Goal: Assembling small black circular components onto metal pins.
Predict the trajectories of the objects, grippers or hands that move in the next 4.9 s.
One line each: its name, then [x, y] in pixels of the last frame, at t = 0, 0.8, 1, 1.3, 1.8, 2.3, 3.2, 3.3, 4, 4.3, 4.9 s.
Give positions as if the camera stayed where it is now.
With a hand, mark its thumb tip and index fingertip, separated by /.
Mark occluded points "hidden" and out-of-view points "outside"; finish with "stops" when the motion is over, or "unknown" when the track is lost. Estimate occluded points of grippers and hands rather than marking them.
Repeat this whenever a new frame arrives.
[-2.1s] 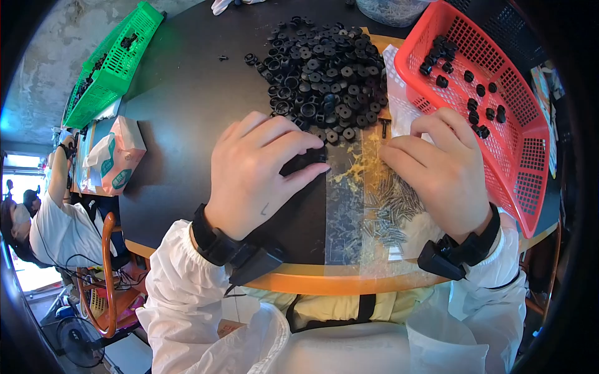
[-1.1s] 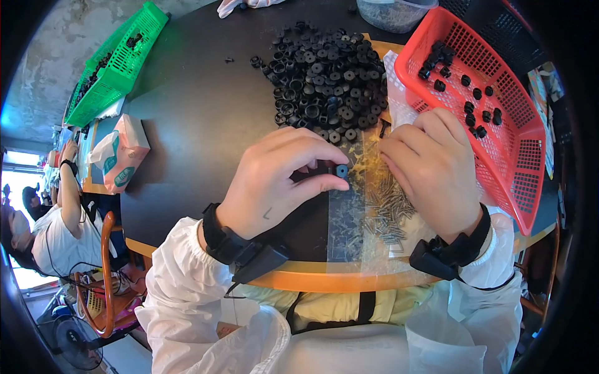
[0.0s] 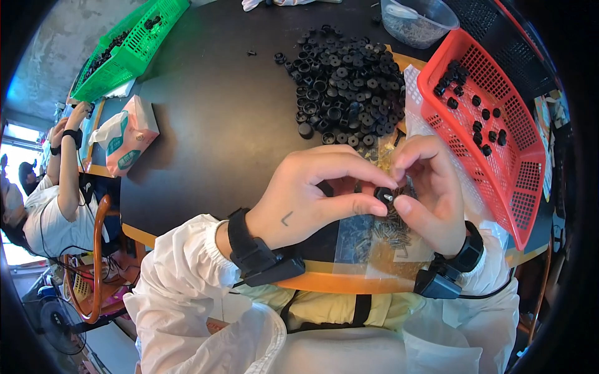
black plastic wheel: [384, 196] [391, 197] [391, 196] [386, 183] [381, 185] [380, 189] [382, 194] [382, 197] [378, 213] [379, 217] [413, 189]
small metal pin: [388, 197] [386, 200] [384, 200] [376, 184] hidden hidden hidden hidden hidden hidden hidden
black plastic wheel: hidden [327, 142] [326, 141] [364, 173] [369, 184] [369, 187] [373, 192] [374, 197] [369, 213] [372, 219] [406, 190]
left hand: [375, 216]/[383, 185] [314, 153]/[326, 129] [315, 153]/[328, 132] [353, 183]/[364, 158] [358, 196]/[370, 169] [354, 196]/[374, 159] [363, 205]/[379, 148] [360, 208]/[382, 158] [361, 226]/[377, 195] [365, 216]/[375, 199] [370, 213]/[386, 176]
right hand: [392, 202]/[395, 162] [391, 211]/[395, 180] [391, 212]/[395, 179] [385, 200]/[390, 171] [379, 199]/[387, 177] [376, 203]/[386, 180] [379, 211]/[383, 141] [380, 217]/[380, 135] [376, 228]/[373, 152] [378, 221]/[379, 170] [410, 203]/[428, 166]

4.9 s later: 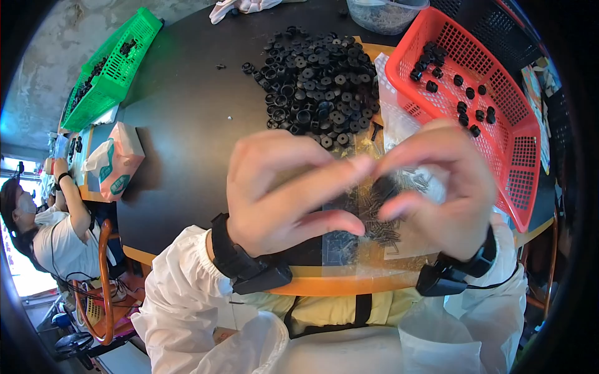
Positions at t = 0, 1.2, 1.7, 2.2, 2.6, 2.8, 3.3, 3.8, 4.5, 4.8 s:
black plastic wheel: hidden [383, 178] [384, 167] [380, 168] [381, 162] [391, 155] [382, 170] [377, 168] [373, 178] [374, 182]
small metal pin: hidden hidden hidden [374, 168] [373, 163] [384, 155] [375, 170] [370, 167] [365, 178] hidden
black plastic wheel: hidden hidden hidden hidden hidden hidden [293, 131] [354, 164] [355, 176] [360, 183]
left hand: [349, 216]/[357, 178] [352, 167]/[359, 153] [349, 163]/[351, 153] [357, 169]/[360, 161] [362, 184]/[350, 144] [319, 166]/[314, 118] [291, 145]/[288, 122] [341, 179]/[348, 148] [346, 193]/[351, 157] [348, 198]/[357, 167]
right hand: [387, 202]/[401, 161] [379, 196]/[377, 162] [375, 187]/[389, 157] [371, 189]/[384, 160] [376, 185]/[385, 154] [384, 178]/[394, 145] [379, 187]/[385, 158] [375, 184]/[383, 156] [371, 194]/[378, 166] [370, 197]/[379, 169]

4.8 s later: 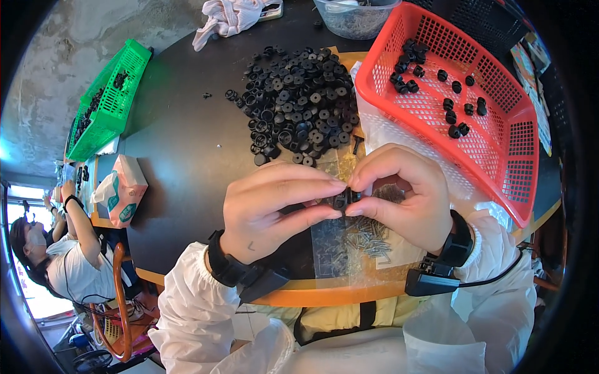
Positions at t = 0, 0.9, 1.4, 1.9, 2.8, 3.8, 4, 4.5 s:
black plastic wheel: [353, 197] [358, 207] [360, 207] [358, 220] [362, 223] [366, 224] [360, 221] [357, 224]
black plastic wheel: [341, 199] [346, 207] [349, 208] [349, 223] [352, 229] [357, 229] [354, 224] [352, 229]
left hand: [331, 213]/[334, 184] [339, 222]/[342, 188] [338, 226]/[344, 197] [336, 219]/[345, 215] [343, 223]/[353, 213] [351, 248]/[350, 214] [349, 231]/[350, 204] [339, 220]/[348, 216]
right hand: [351, 212]/[356, 184] [351, 227]/[360, 196] [351, 234]/[362, 198] [352, 246]/[337, 212] [351, 253]/[336, 216] [350, 243]/[348, 209] [361, 233]/[355, 213] [358, 233]/[352, 224]

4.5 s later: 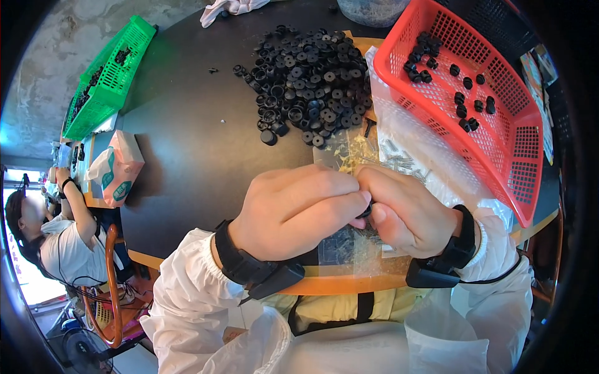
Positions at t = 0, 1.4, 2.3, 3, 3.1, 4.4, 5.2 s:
black plastic wheel: [367, 209] [383, 239] [432, 90] hidden hidden hidden hidden
black plastic wheel: [361, 213] [375, 240] [431, 93] hidden hidden hidden hidden
left hand: [348, 203]/[362, 197] [364, 243]/[378, 216] [267, 141]/[266, 129] [349, 194]/[353, 187] [348, 193]/[351, 187] [336, 164]/[342, 150] [290, 132]/[286, 105]
right hand: [370, 217]/[363, 207] [362, 266]/[369, 236] [436, 109]/[436, 74] [374, 142]/[362, 123] [372, 141]/[362, 123] [369, 177]/[361, 152] [369, 174]/[362, 145]

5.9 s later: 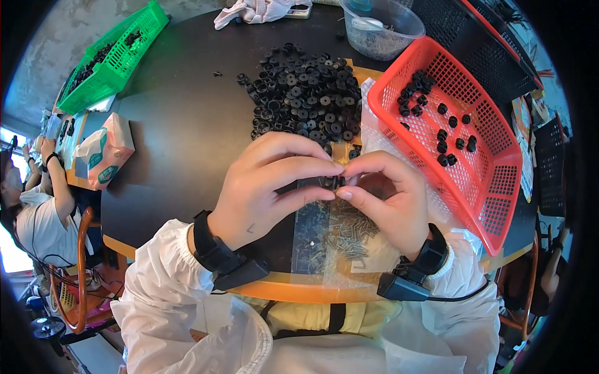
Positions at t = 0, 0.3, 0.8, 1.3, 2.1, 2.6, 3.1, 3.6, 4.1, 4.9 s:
black plastic wheel: [340, 181] [339, 182] [339, 184] [342, 191] [341, 189] [340, 207] [340, 218] [344, 212] [339, 207] [385, 171]
black plastic wheel: [328, 182] [327, 181] [329, 184] [330, 187] [330, 185] [331, 207] [330, 216] [334, 213] [329, 207] [380, 170]
left hand: [324, 197]/[332, 167] [320, 195]/[321, 166] [322, 200]/[318, 171] [326, 206]/[320, 175] [322, 202]/[319, 173] [328, 214]/[333, 191] [328, 220]/[335, 203] [322, 213]/[337, 199] [320, 209]/[329, 195] [324, 207]/[336, 193]
right hand: [342, 193]/[344, 172] [341, 195]/[343, 173] [340, 197]/[342, 175] [345, 198]/[347, 182] [348, 200]/[345, 184] [341, 221]/[329, 193] [341, 234]/[328, 205] [342, 222]/[329, 196] [341, 216]/[322, 194] [392, 180]/[390, 152]

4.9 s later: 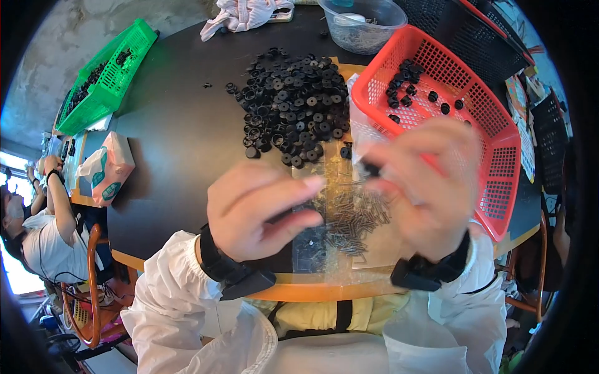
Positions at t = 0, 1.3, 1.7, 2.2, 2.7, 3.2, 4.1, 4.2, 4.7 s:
black plastic wheel: hidden hidden [353, 155] [343, 176] [337, 199] [330, 205] [334, 188] [333, 188] [339, 185]
small metal pin: hidden hidden hidden hidden hidden [324, 206] [326, 190] [325, 191] [331, 188]
black plastic wheel: hidden hidden hidden hidden hidden hidden hidden [286, 148] [314, 174]
left hand: [316, 209]/[324, 195] [329, 188]/[333, 181] [327, 190]/[338, 179] [309, 173]/[313, 161] [320, 218]/[324, 200] [318, 210]/[318, 199] [276, 159]/[288, 140] [279, 158]/[288, 138] [311, 191]/[308, 154]
right hand: [382, 177]/[376, 149] [357, 164]/[346, 146] [359, 164]/[347, 136] [353, 180]/[347, 160] [335, 214]/[334, 187] [329, 220]/[324, 193] [337, 192]/[330, 176] [334, 200]/[333, 175] [340, 197]/[341, 175]

